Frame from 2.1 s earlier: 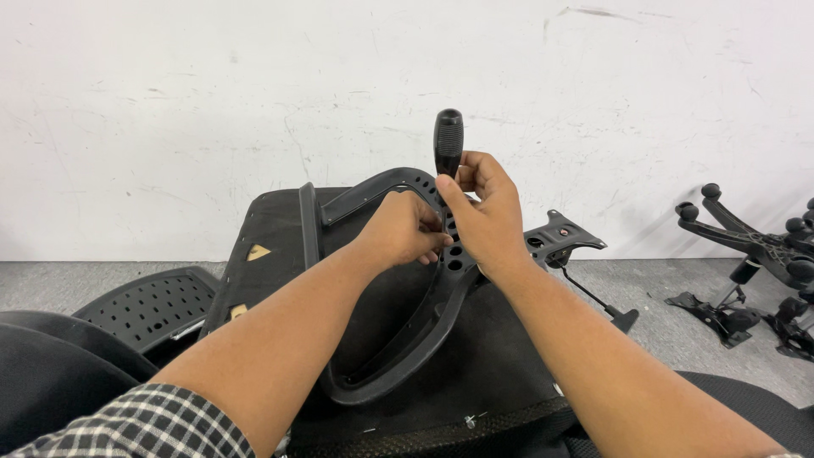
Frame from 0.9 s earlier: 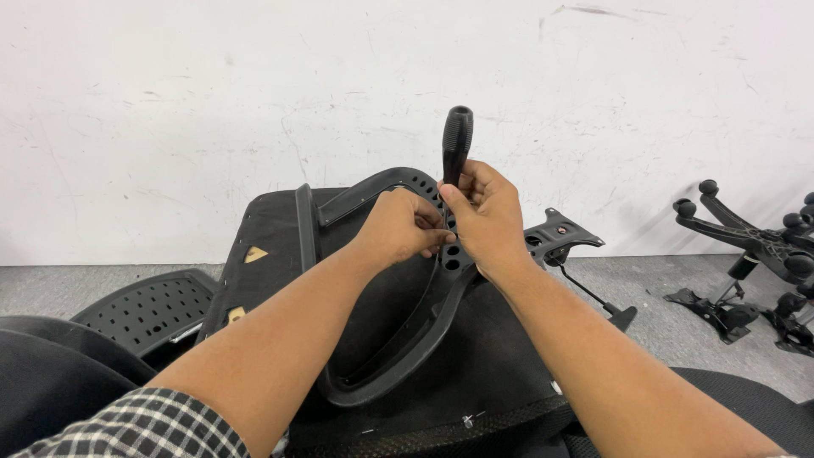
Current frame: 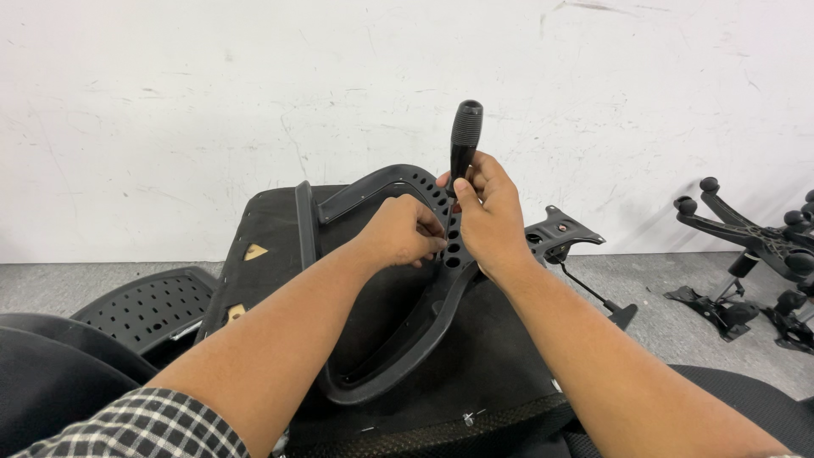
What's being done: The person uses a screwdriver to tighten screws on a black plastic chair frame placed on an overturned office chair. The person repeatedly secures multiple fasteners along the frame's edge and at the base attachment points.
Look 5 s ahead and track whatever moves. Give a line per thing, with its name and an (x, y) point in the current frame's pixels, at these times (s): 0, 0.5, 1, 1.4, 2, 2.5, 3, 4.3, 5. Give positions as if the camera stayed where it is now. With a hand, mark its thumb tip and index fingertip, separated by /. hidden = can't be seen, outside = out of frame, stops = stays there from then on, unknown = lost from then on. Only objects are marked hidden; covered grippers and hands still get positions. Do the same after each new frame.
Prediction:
black-handled screwdriver: (462, 156) (459, 157) (457, 158) (453, 158) (451, 158) (446, 161) (451, 162) (444, 163) (446, 168)
right hand: (457, 180)/(451, 158) (456, 183)/(454, 154) (456, 182)/(450, 154) (453, 182)/(449, 154) (449, 184)/(448, 154) (438, 188)/(442, 163) (445, 189)/(433, 173) (441, 191)/(429, 176) (435, 132)/(439, 111)

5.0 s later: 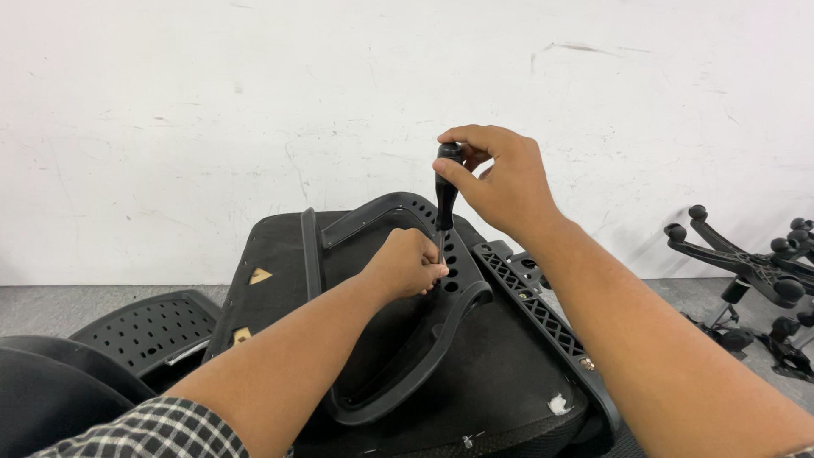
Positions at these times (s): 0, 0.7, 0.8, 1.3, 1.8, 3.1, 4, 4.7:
left hand: (445, 270)/(438, 276) (448, 273)/(436, 281) (448, 272)/(436, 282) (447, 271)/(437, 279) (419, 276)/(436, 275) (443, 285)/(435, 279) stops
right hand: (437, 163)/(441, 143) (436, 166)/(438, 149) (446, 161)/(444, 145) (436, 160)/(437, 141) (456, 157)/(442, 137) (443, 167)/(446, 142) (461, 149)/(451, 138) (466, 159)/(460, 144)

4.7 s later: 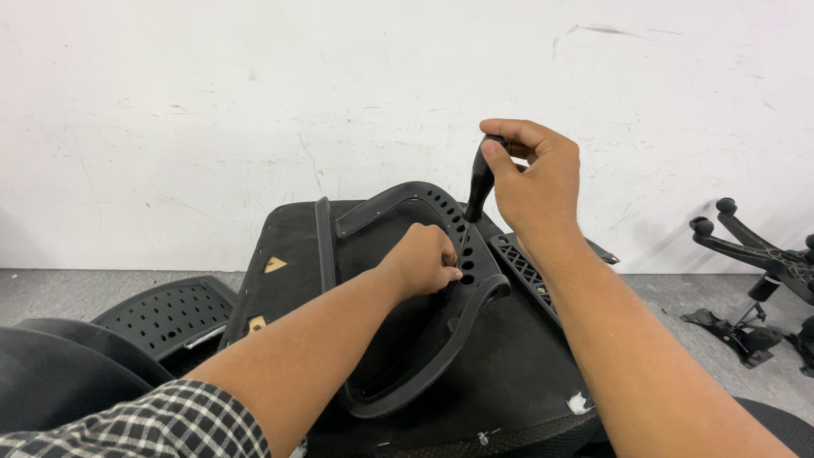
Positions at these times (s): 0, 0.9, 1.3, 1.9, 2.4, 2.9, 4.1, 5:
left hand: (459, 274)/(452, 270) (457, 274)/(451, 266) (458, 273)/(452, 266) (458, 274)/(452, 266) (474, 284)/(446, 273) (472, 291)/(446, 271) (457, 275)/(449, 269) (473, 288)/(445, 273)

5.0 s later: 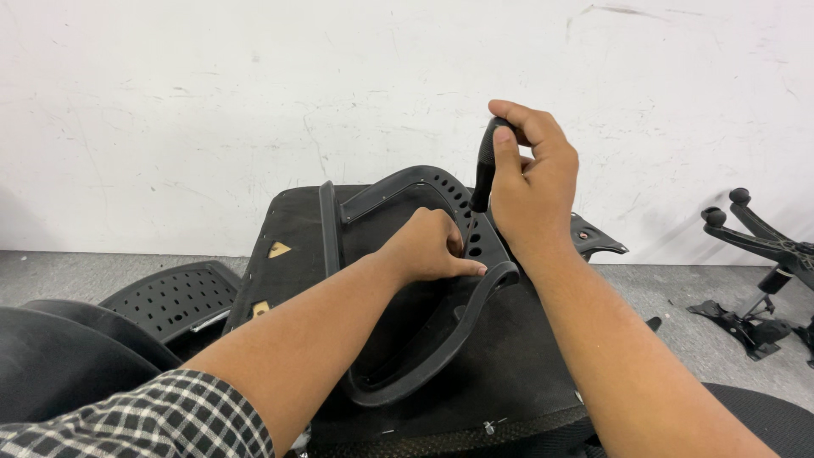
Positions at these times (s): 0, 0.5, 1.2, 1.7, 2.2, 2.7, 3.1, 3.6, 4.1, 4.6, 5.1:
left hand: (479, 276)/(451, 260) (477, 277)/(451, 261) (478, 279)/(451, 262) (474, 274)/(450, 263) (478, 278)/(451, 260) (476, 274)/(450, 257) (465, 260)/(458, 252) (464, 260)/(457, 252) (465, 261)/(456, 254) (480, 272)/(452, 255) (471, 265)/(457, 254)
right hand: (501, 130)/(491, 107) (506, 131)/(492, 113) (487, 130)/(483, 117) (494, 128)/(487, 114) (481, 133)/(482, 112) (484, 134)/(481, 116) (489, 132)/(485, 111) (488, 134)/(485, 113) (474, 132)/(477, 111) (497, 131)/(489, 103) (485, 130)/(482, 109)

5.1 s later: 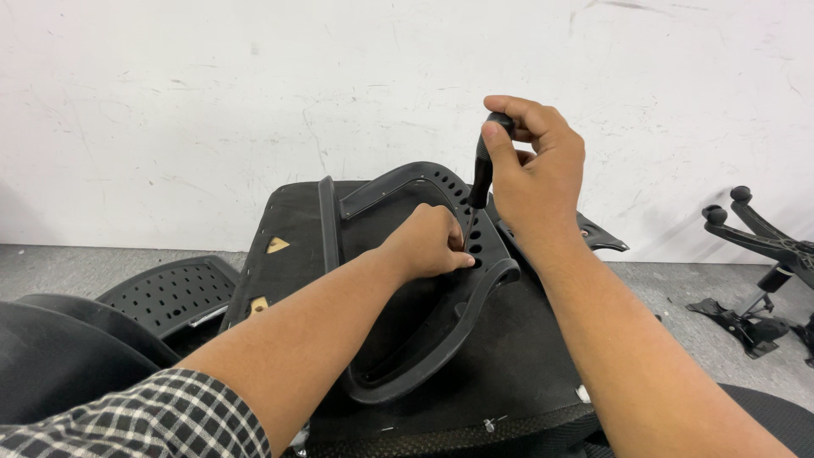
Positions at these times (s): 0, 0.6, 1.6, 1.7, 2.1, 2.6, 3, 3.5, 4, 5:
left hand: (472, 263)/(458, 252) (475, 268)/(450, 254) (473, 266)/(454, 253) (480, 273)/(454, 252) (479, 280)/(451, 255) (481, 267)/(451, 258) (467, 258)/(458, 249) (468, 258)/(457, 249) (476, 263)/(459, 253) (489, 266)/(459, 252)
right hand: (488, 127)/(485, 106) (480, 128)/(486, 108) (495, 123)/(497, 106) (483, 128)/(492, 109) (478, 123)/(479, 103) (482, 127)/(488, 104) (508, 121)/(497, 93) (499, 122)/(485, 103) (514, 120)/(499, 105) (511, 123)/(503, 109)

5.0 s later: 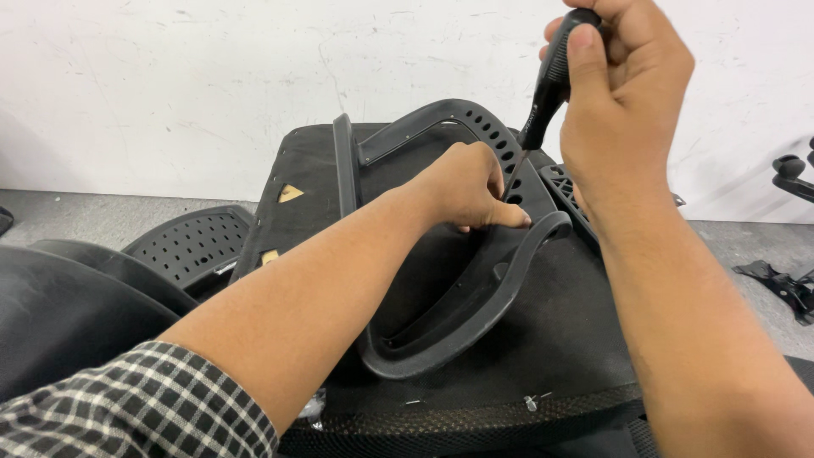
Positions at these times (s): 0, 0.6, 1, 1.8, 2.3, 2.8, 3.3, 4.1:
left hand: (525, 224)/(489, 207) (526, 227)/(489, 208) (505, 214)/(492, 201) (502, 215)/(490, 203) (502, 215)/(489, 207) (502, 216)/(491, 207) (480, 219)/(481, 213) (477, 213)/(487, 210)
right hand: (576, 30)/(567, 9) (589, 50)/(573, 19) (562, 38)/(555, 1) (528, 54)/(551, 14) (563, 33)/(578, 3) (549, 37)/(563, 3) (536, 62)/(546, 4) (529, 78)/(534, 33)

